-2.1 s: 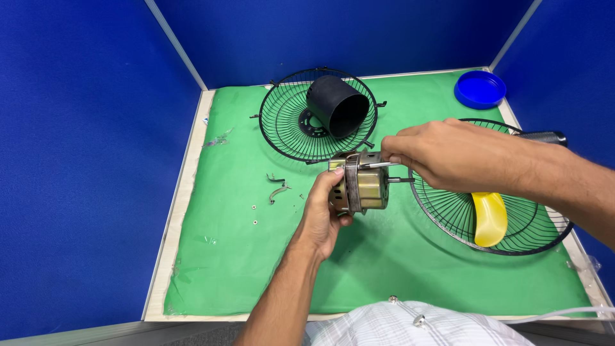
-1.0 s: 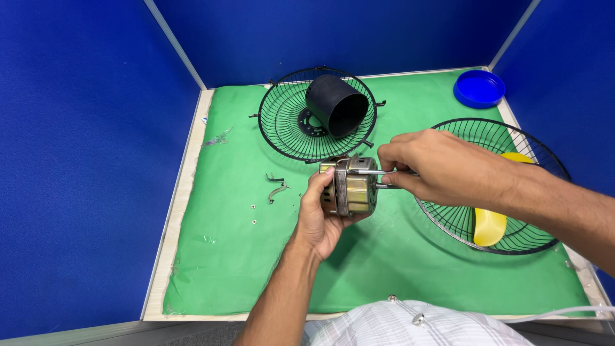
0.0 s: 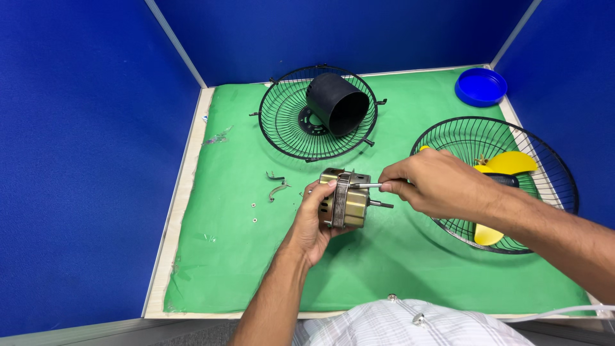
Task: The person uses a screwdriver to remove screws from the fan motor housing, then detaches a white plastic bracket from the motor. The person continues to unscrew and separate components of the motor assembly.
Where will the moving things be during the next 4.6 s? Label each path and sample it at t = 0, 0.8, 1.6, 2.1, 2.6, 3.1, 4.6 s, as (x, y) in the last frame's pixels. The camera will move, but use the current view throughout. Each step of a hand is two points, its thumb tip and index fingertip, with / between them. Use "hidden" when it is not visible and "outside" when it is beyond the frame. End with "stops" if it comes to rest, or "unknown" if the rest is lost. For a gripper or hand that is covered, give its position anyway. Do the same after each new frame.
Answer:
brass-colored fan motor: (344, 199) (339, 202) (342, 205) (348, 206) (353, 210) (356, 209) (364, 211)
black-handled screwdriver: (442, 183) (435, 182) (440, 188) (443, 193) (451, 192) (456, 201) (463, 198)
left hand: (330, 182)/(333, 179) (325, 184)/(331, 184) (329, 187)/(333, 186) (334, 187)/(339, 187) (341, 193)/(342, 192) (345, 192)/(344, 191) (351, 189)/(358, 192)
right hand: (381, 188)/(380, 183) (385, 191)/(385, 183) (385, 199)/(394, 188) (392, 194)/(393, 190) (395, 206)/(401, 194) (404, 202)/(409, 195) (404, 202)/(402, 197)

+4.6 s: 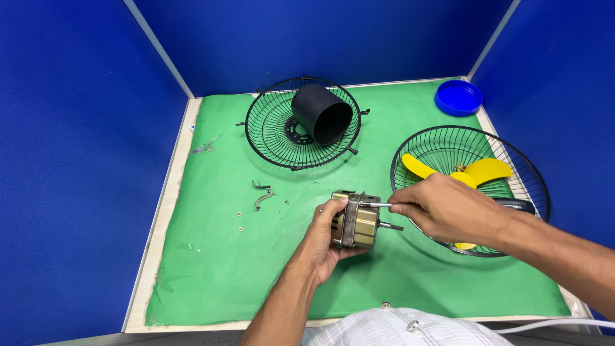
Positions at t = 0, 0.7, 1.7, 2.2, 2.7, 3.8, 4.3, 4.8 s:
brass-colored fan motor: (355, 220) (354, 215) (350, 193) (351, 200) (345, 203) (346, 215) (328, 224) (334, 214)
black-handled screwdriver: (450, 207) (449, 206) (454, 178) (455, 228) (436, 202) (430, 213) (420, 244) (391, 246)
left hand: (341, 199)/(349, 202) (343, 195)/(342, 197) (338, 169)/(349, 171) (340, 179)/(338, 178) (328, 181)/(348, 185) (332, 190)/(347, 198) (316, 204)/(326, 209) (359, 211)/(306, 200)
right hand: (393, 211)/(392, 206) (402, 212)/(396, 199) (396, 186)/(390, 171) (387, 194)/(400, 217) (374, 181)/(377, 179) (374, 201)/(379, 203) (366, 215)/(373, 223) (346, 241)/(350, 198)

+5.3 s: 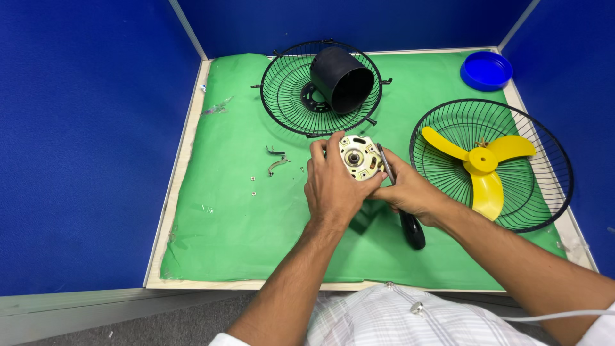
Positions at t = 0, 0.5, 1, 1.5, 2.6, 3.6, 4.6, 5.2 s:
brass-colored fan motor: (359, 161) (350, 161) (338, 165) (330, 155) (352, 170) (348, 158) (360, 157) (360, 159)
left hand: (381, 180)/(340, 135) (376, 181)/(327, 133) (324, 143)/(320, 153) (292, 142)/(344, 151) (321, 143)/(354, 166) (372, 160)/(333, 143) (381, 179)/(345, 129) (381, 179)/(343, 129)
right hand: (368, 195)/(365, 152) (366, 192)/(367, 154) (383, 187)/(378, 174) (386, 192)/(389, 168) (370, 148)/(358, 154) (364, 175)/(362, 153) (370, 192)/(373, 132) (363, 190)/(365, 133)

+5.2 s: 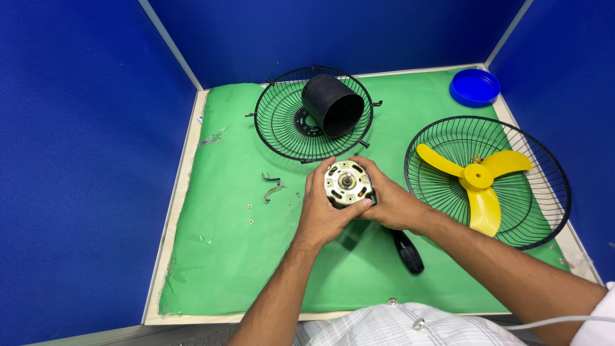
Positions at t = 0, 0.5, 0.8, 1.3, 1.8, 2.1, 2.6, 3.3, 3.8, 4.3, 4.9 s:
brass-colored fan motor: (348, 185) (349, 190) (358, 185) (356, 187) (355, 187) (356, 187) (353, 188) (365, 164) (361, 168) stops
curved whitish bracket: (276, 186) (276, 186) (276, 186) (273, 187) (271, 160) (283, 157) (279, 141) (304, 123) (314, 132) (357, 166) (353, 164)
left hand: (369, 204)/(330, 157) (306, 176)/(284, 158) (250, 185)/(244, 176) (272, 196)/(273, 179) (282, 164)/(263, 155) (296, 158)/(274, 156) (273, 135)/(284, 139) (287, 125)/(299, 120) (317, 139)/(320, 139) (360, 169)/(354, 166) (355, 169)/(351, 167)
right hand: (353, 215)/(352, 159) (348, 220)/(357, 165) (350, 208)/(369, 162) (349, 212)/(367, 165) (349, 213)/(367, 165) (349, 213)/(366, 165) (346, 213)/(356, 163) (356, 198)/(374, 136) (351, 200)/(369, 140) (346, 203)/(364, 143) (348, 205)/(364, 146)

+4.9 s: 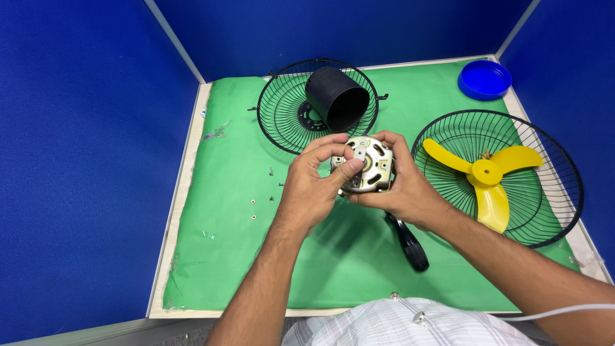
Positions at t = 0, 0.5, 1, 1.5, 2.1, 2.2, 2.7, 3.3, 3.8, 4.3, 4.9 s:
brass-colored fan motor: (363, 166) (363, 168) (362, 166) (362, 167) (363, 168) (363, 168) (365, 166) (363, 165) (363, 164) (363, 166) (352, 191)
curved whitish bracket: (359, 158) (360, 159) (357, 159) (358, 159) (359, 157) (359, 157) (363, 159) (361, 158) (360, 157) (362, 156) (342, 187)
left hand: (361, 163)/(357, 162) (363, 165)/(357, 162) (360, 162)/(356, 161) (359, 165)/(356, 162) (360, 164)/(358, 160) (360, 163)/(359, 159) (363, 165)/(361, 162) (361, 163)/(358, 162) (359, 161)/(356, 161) (360, 162)/(356, 162) (333, 171)/(340, 167)
right hand: (352, 200)/(370, 140) (352, 200)/(369, 141) (352, 200)/(369, 140) (354, 201)/(369, 138) (354, 202)/(364, 142) (355, 201)/(366, 144) (357, 198)/(366, 150) (357, 199)/(365, 148) (357, 199)/(362, 147) (357, 201)/(363, 148) (351, 224)/(346, 174)

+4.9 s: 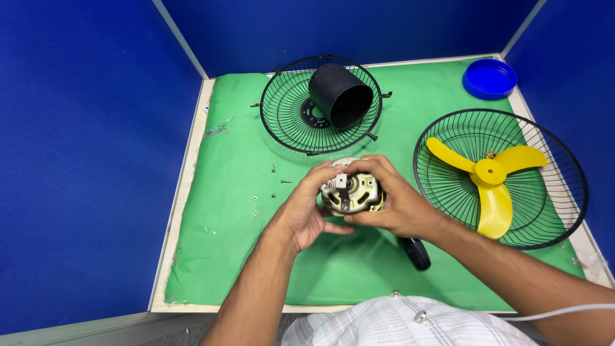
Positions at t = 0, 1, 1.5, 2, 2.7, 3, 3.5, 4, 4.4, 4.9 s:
brass-colored fan motor: (352, 188) (283, 223) (276, 220) (302, 210) (354, 192) (361, 192) (363, 195) (362, 196) (362, 198) (367, 205)
curved whitish bracket: (342, 185) (274, 217) (274, 217) (303, 205) (361, 187) (374, 185) (373, 186) (378, 189) (381, 193) (383, 197)
long dark screw: (285, 182) (285, 182) (304, 174) (322, 167) (357, 169) (363, 169) (365, 171) (367, 173) hidden hidden
left hand: (333, 168)/(340, 165) (269, 204)/(289, 207) (265, 203)/(274, 197) (294, 190)/(301, 189) (352, 172)/(347, 168) (357, 170)/(352, 168) (357, 180)/(351, 167) (357, 177)/(348, 168) (358, 175)/(348, 168) (354, 178)/(358, 177)
right hand: (351, 222)/(346, 172) (307, 172)/(305, 165) (295, 198)/(291, 190) (326, 165)/(323, 160) (363, 169)/(361, 161) (370, 171)/(368, 160) (374, 172)/(374, 162) (373, 178)/(372, 168) (368, 181)/(378, 172) (361, 185)/(380, 186)

